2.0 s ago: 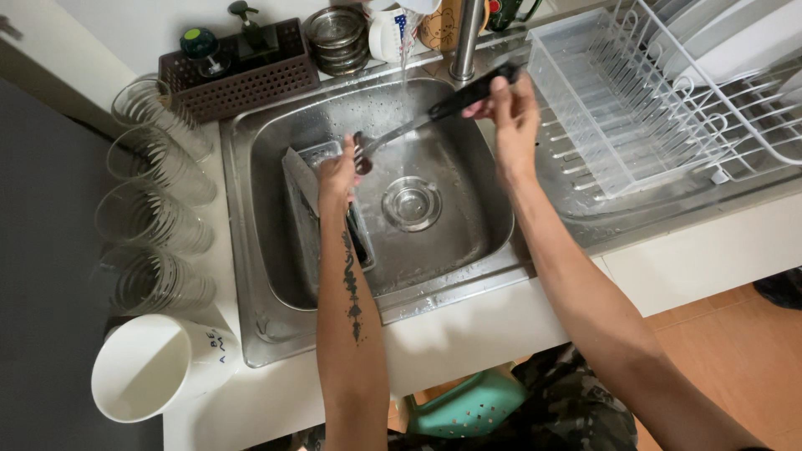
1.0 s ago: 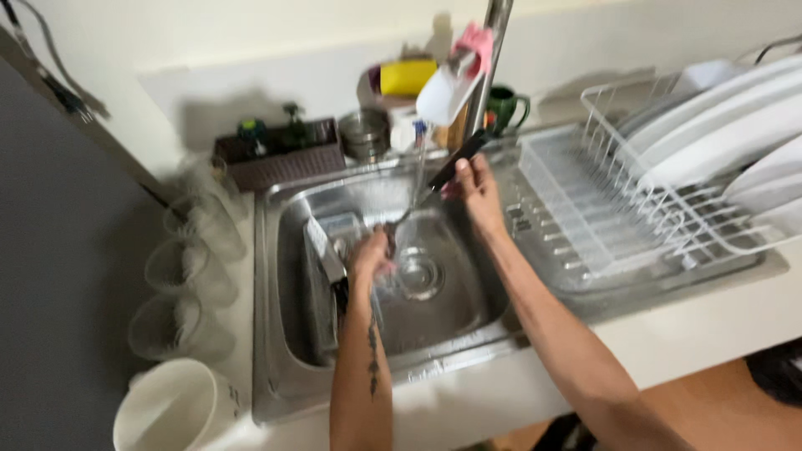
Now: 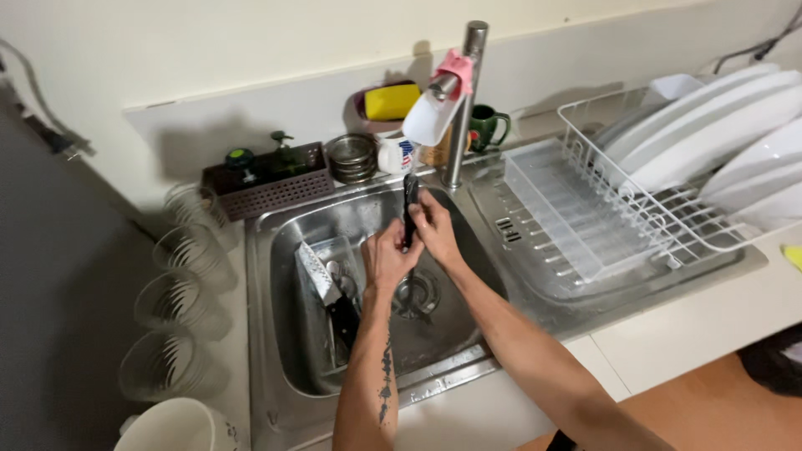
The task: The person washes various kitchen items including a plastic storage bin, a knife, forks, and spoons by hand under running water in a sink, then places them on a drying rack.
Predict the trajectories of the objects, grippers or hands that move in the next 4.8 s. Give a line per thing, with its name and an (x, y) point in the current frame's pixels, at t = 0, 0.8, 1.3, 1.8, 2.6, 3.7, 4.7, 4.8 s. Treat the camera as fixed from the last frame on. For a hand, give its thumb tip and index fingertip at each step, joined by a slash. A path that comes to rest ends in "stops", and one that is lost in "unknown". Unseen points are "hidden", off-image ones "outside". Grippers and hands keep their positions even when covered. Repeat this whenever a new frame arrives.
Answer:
large serving fork with black handle: (409, 238) (444, 228) (599, 178) (587, 220) stops
kitchen knife with black handle: (331, 296) (331, 296) (331, 296) (331, 296) (332, 304) (331, 277) (385, 233) (386, 239)
left hand: (418, 234)/(402, 241) (398, 235)/(393, 237) (410, 276)/(403, 272) (408, 275)/(403, 273) (364, 328)/(342, 333) (312, 283)/(308, 297) (331, 227)/(310, 214) (335, 224)/(309, 208)
right hand: (414, 206)/(415, 211) (453, 205)/(449, 187) (648, 188)/(641, 170) (635, 266)/(625, 239) (424, 289)/(436, 285) (415, 242)/(414, 245) (429, 232)/(426, 230) (423, 259)/(431, 251)

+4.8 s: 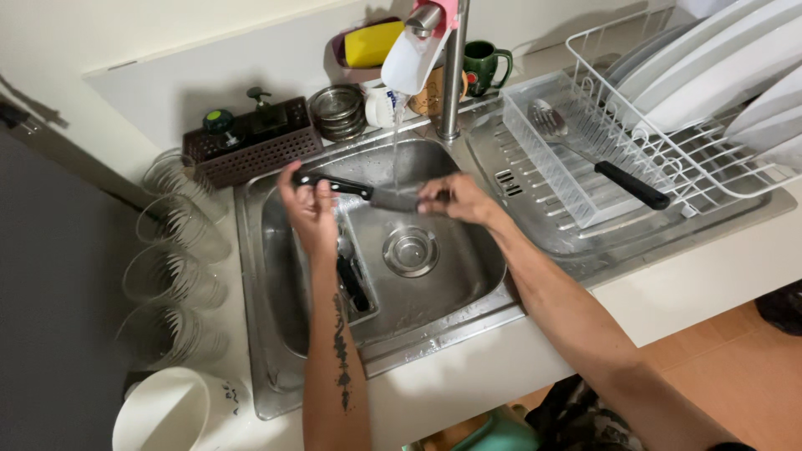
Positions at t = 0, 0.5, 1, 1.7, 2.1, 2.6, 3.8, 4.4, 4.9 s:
kitchen knife with black handle: (372, 194) (402, 203) (406, 223) (393, 200) (387, 193) (382, 183) (344, 241) (364, 224) (394, 224)
left hand: (323, 181)/(294, 165) (392, 186)/(349, 150) (404, 209)/(365, 155) (378, 188)/(321, 164) (330, 189)/(318, 184) (323, 214)/(325, 210) (335, 261)/(336, 268) (363, 251)/(368, 252) (383, 256)/(377, 231)
right hand: (419, 213)/(428, 204) (419, 250)/(440, 242) (425, 272)/(440, 263) (419, 216)/(425, 215) (422, 197)/(429, 201) (411, 181)/(407, 162) (433, 163)/(438, 173) (429, 188)/(424, 186) (437, 186)/(436, 179)

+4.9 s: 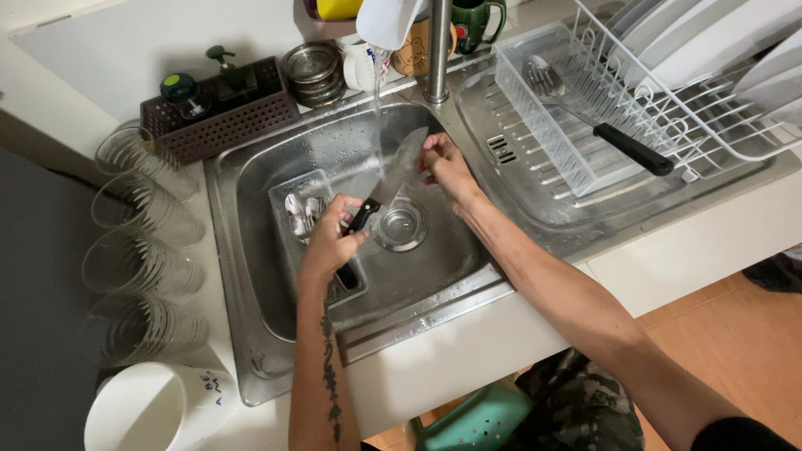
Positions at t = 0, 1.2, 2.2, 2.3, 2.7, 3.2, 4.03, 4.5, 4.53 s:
kitchen knife with black handle: (378, 200) (374, 189) (566, 115) (561, 122) (562, 131) stops
metal table fork: hidden hidden hidden hidden hidden (367, 158) (381, 186) (381, 162) (381, 166)
left hand: (369, 234)/(361, 207) (399, 196)/(389, 200) (297, 248)/(294, 239) (297, 250)/(301, 247) (311, 246)/(308, 240) (373, 167)/(369, 177) (384, 181)/(392, 176) (390, 189)/(397, 197) (391, 189)/(398, 197)
right hand: (425, 156)/(423, 149) (413, 233)/(431, 232) (582, 145)/(610, 146) (575, 148)/(621, 161) (474, 215)/(483, 193) (371, 153)/(364, 153) (377, 160)/(387, 173) (380, 173)/(382, 173) (380, 173)/(382, 173)

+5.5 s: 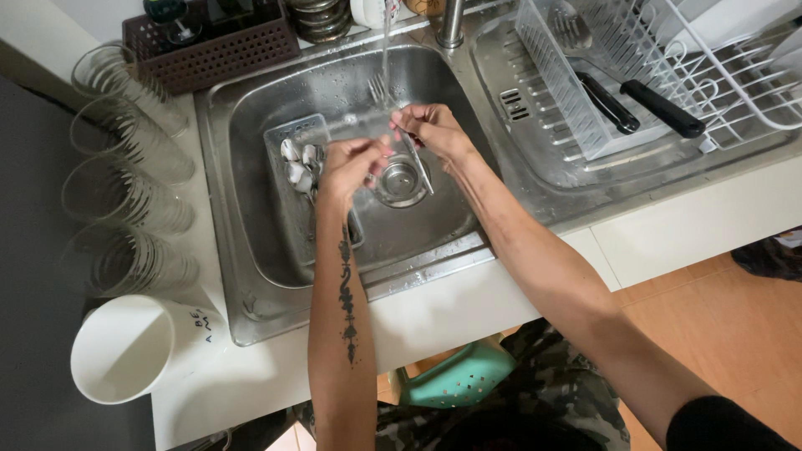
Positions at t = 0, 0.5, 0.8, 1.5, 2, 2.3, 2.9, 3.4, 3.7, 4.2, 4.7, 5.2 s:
metal table fork: (403, 134) (384, 141) (340, 144) (357, 155) (392, 152) (397, 146) (392, 142) (393, 149) (394, 151) (398, 171) (397, 171) (403, 174)
left hand: (387, 145)/(386, 152) (380, 147)/(381, 157) (338, 159)/(342, 167) (340, 161)/(346, 157) (396, 154)/(407, 160) (410, 170)/(410, 168) (404, 171)/(403, 173) (407, 181)/(404, 177) (410, 182)/(406, 184) (413, 205)/(411, 204) (413, 200)/(407, 200) (420, 203)/(417, 201)
right hand: (389, 115)/(392, 126) (417, 84)/(413, 127) (465, 56)/(444, 93) (442, 65)/(428, 92) (397, 132)/(394, 137) (391, 130)/(397, 145) (388, 136)/(391, 132) (396, 149)/(398, 143) (393, 150)/(399, 145) (395, 173)/(397, 168) stops

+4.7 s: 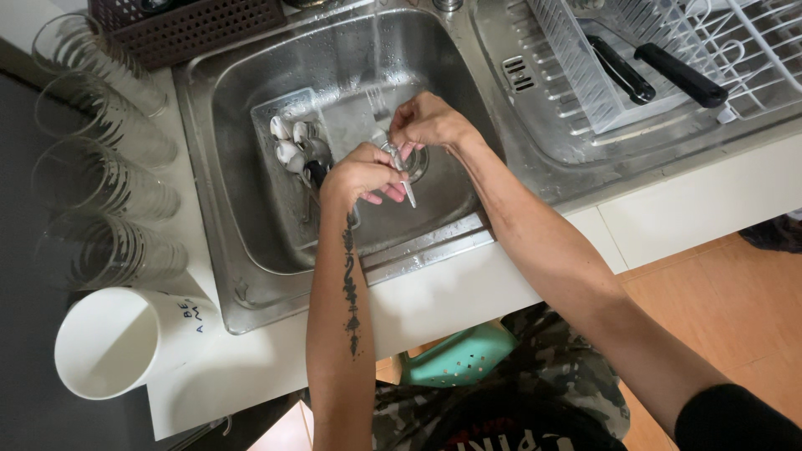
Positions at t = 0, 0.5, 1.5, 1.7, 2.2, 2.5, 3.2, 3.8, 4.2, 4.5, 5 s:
metal table fork: (392, 148) (399, 151) (398, 145) (397, 143) (387, 119) (388, 120) (391, 113) (392, 102) (508, 24) outside hidden
left hand: (410, 180)/(404, 179) (417, 182)/(414, 180) (410, 178)/(412, 188) (406, 176)/(411, 185) (393, 148)/(390, 163) (394, 148)/(393, 164) (393, 132)/(396, 144) (388, 120)/(393, 129) (339, 136)/(341, 143) (278, 170)/(291, 182) (311, 171)/(306, 172)
right hand: (392, 148)/(391, 141) (394, 147)/(395, 145) (392, 139)/(391, 138) (396, 135)/(390, 135) (395, 121)/(384, 117) (391, 121)/(385, 117) (397, 114)/(382, 96) (399, 105)/(390, 94) (491, 35)/(486, 24) outside/(657, 18) (402, 53)/(395, 49)

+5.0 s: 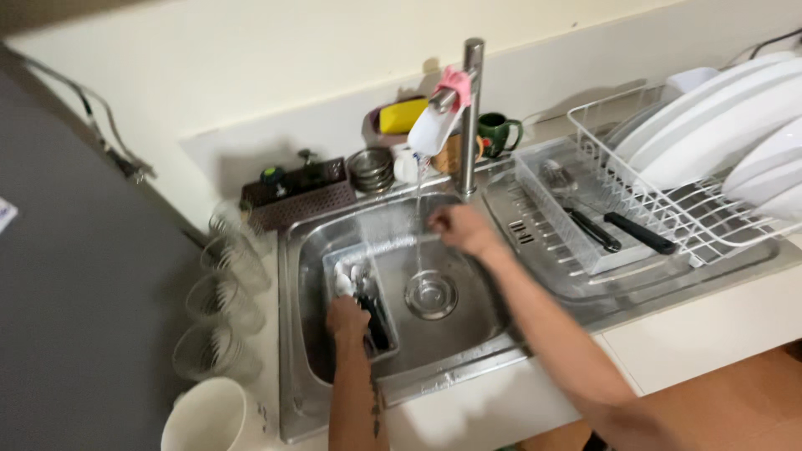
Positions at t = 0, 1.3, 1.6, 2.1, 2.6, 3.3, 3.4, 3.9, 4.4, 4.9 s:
metal spoon: hidden (417, 241) (420, 258) (426, 264) (422, 265) (423, 246) (424, 248) stops
left hand: (358, 311)/(354, 311) (414, 237)/(415, 251) (409, 227)/(415, 243) (407, 239)/(414, 251) (411, 242)/(416, 253) (428, 245)/(435, 259) (427, 248)/(435, 260) (425, 251)/(440, 266) (428, 252)/(432, 254) (425, 253)/(432, 253)
right hand: (434, 227)/(429, 224) (422, 230)/(429, 241) (420, 241)/(426, 249) (416, 238)/(422, 246) (421, 240)/(422, 246) (419, 228)/(427, 237) (418, 228)/(425, 236) (414, 235)/(425, 243) (422, 238)/(428, 249) (424, 234)/(428, 246)

